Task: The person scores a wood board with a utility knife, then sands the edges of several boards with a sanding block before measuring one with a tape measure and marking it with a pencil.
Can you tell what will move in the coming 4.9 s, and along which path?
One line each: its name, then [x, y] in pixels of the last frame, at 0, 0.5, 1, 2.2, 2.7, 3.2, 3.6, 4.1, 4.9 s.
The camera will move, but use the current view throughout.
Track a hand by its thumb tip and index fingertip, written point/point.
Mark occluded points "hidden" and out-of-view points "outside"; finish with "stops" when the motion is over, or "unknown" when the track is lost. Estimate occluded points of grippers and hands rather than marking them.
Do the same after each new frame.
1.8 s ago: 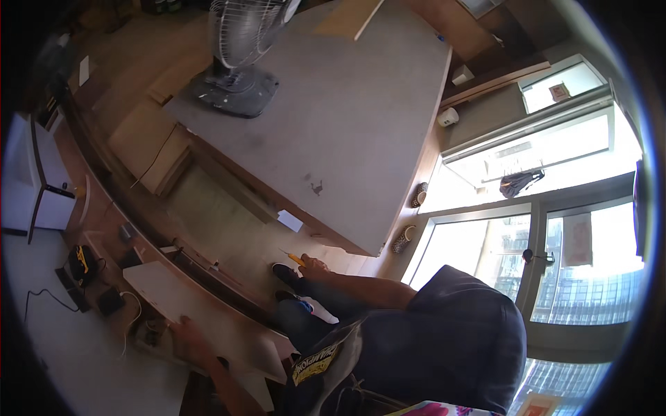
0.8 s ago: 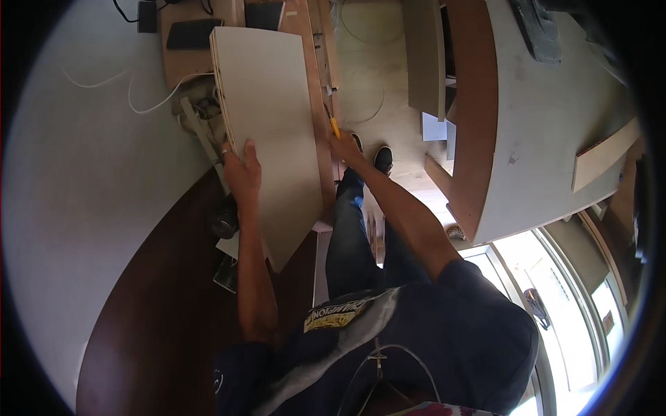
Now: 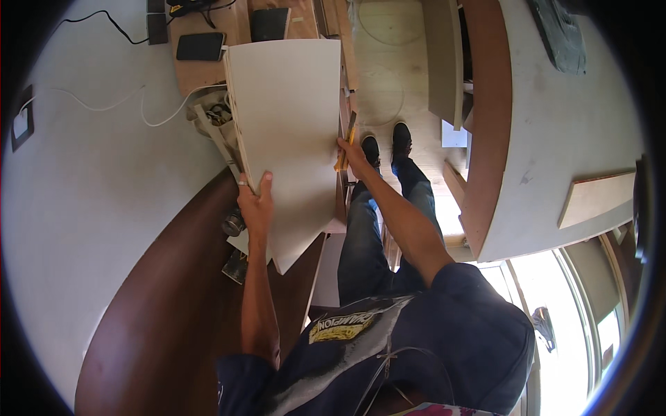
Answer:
white laminated wood board: [291, 146] [327, 149] [342, 138] [332, 134] stops
yellow utility knife: [347, 144] [389, 155] [395, 149] [324, 126] [315, 126] [320, 125] [282, 153] [272, 158] [272, 158]
left hand: [268, 172]/[258, 169] [278, 137]/[279, 141] [290, 136]/[290, 142] [320, 113]/[326, 112] [314, 117]/[320, 118] [320, 118]/[327, 121] [286, 153]/[277, 152] [286, 158]/[273, 154] [319, 116]/[300, 116]
right hand: [337, 139]/[336, 146] [380, 151]/[378, 153] [386, 145]/[386, 145] [366, 103]/[364, 91] [378, 63]/[374, 62] [391, 53]/[388, 54] [370, 55]/[366, 52] [262, 111]/[255, 103] [268, 30]/[255, 9]

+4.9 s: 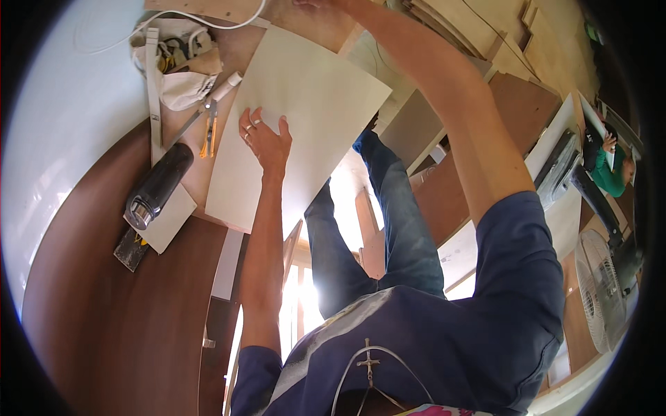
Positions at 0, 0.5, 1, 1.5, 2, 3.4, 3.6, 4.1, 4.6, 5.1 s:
dark sanding block: hidden [401, 88] [386, 100] [348, 149] [321, 180] [341, 154] [288, 231] [289, 240] stops
left hand: [282, 119]/[260, 108] [291, 77]/[279, 67] [286, 83]/[275, 73] [288, 77]/[278, 66] [257, 123]/[255, 109] [255, 138]/[254, 123] stops
right hand: outside [409, 80]/[392, 78] [389, 101]/[382, 88] [326, 155]/[354, 140] [301, 187]/[319, 174] [328, 141]/[351, 131] [271, 235]/[282, 225] [276, 236]/[292, 227] [273, 237]/[286, 229] [271, 238]/[286, 232]

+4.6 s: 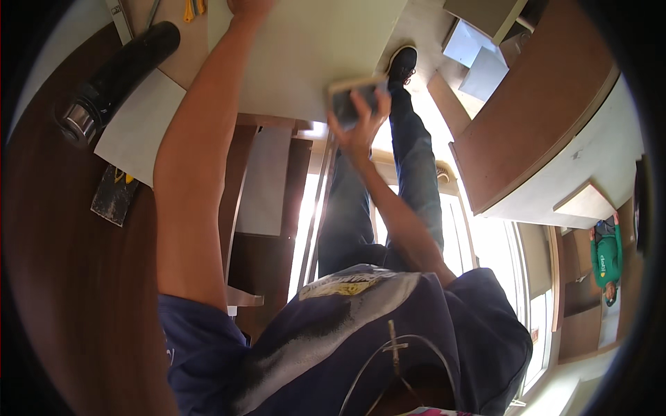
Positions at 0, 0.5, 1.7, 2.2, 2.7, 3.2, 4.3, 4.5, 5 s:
dark sanding block: [357, 103] [352, 111] outside outside hidden outside hidden hidden hidden
right hand: [329, 114]/[351, 94] [327, 118]/[350, 101] outside unknown

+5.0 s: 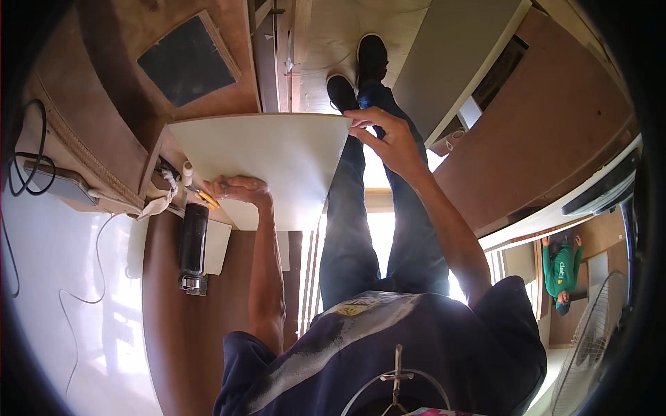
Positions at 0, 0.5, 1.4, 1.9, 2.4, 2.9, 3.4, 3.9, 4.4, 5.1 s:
dark sanding block: [188, 60] [188, 59] [351, 111] [362, 115] [330, 107] [324, 103] [361, 115] [341, 121] [197, 97] [198, 92]
left hand: [231, 179]/[221, 178] [236, 175]/[226, 173] [228, 177]/[213, 172] [228, 177]/[214, 172] [228, 177]/[215, 172] [226, 174]/[213, 168] [226, 178]/[213, 173] [236, 174]/[222, 175] [237, 162]/[220, 159] [239, 151]/[217, 149]
right hand: [356, 131]/[351, 115] [187, 94]/[166, 74] [336, 110]/[326, 100] [337, 115]/[331, 98] [315, 112]/[311, 99] [310, 102]/[307, 94] [342, 106]/[326, 94] [340, 127]/[325, 103] [245, 104]/[220, 80] [241, 181]/[228, 177]

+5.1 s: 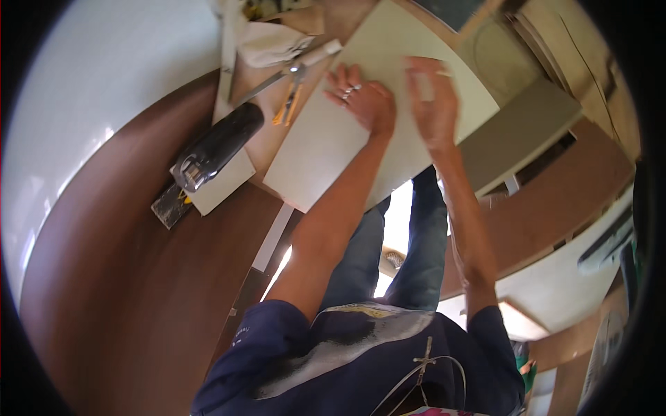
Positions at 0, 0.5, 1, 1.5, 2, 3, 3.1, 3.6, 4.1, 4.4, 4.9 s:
metal file with pale handle: [288, 71] [285, 73] [504, 135] [543, 181] [533, 164] [362, 75] [318, 72] [321, 46] stops
left hand: [367, 83]/[350, 67] [355, 83]/[344, 67] [351, 83]/[339, 67] [343, 79]/[334, 65] [344, 80]/[335, 66] [347, 84]/[332, 66] [358, 81]/[344, 63] [350, 84]/[339, 69] [346, 85]/[337, 69] [340, 86]/[330, 70] [345, 85]/[331, 69]
right hand: [404, 81]/[405, 66] [270, 84]/[271, 79] [485, 128]/[494, 117] [544, 172]/[545, 178] [533, 153]/[534, 156] [355, 83]/[347, 64] [325, 69]/[319, 58] [486, 101]/[497, 96] [474, 111]/[480, 103] [467, 112]/[473, 103] [468, 115]/[473, 103]

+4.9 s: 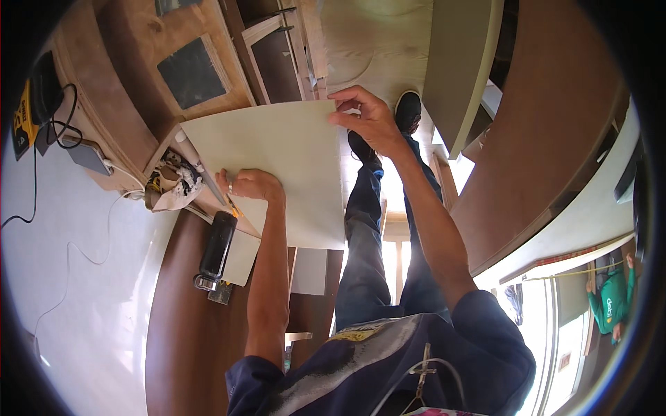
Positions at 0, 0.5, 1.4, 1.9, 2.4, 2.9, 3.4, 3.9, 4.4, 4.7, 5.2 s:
dark sanding block: [193, 73] [192, 74] [344, 98] [341, 98] [356, 106] [324, 110] [353, 68] [193, 61] [193, 61] [193, 61] [321, 70]
right hand: [333, 120]/[333, 98] [204, 100]/[170, 77] [333, 94]/[323, 87] [331, 89]/[322, 88] [335, 95]/[321, 90] [312, 100]/[305, 95] [316, 76]/[297, 50] [329, 81]/[322, 65] [341, 105]/[340, 96] [213, 89]/[184, 64] [263, 114]/[250, 52]

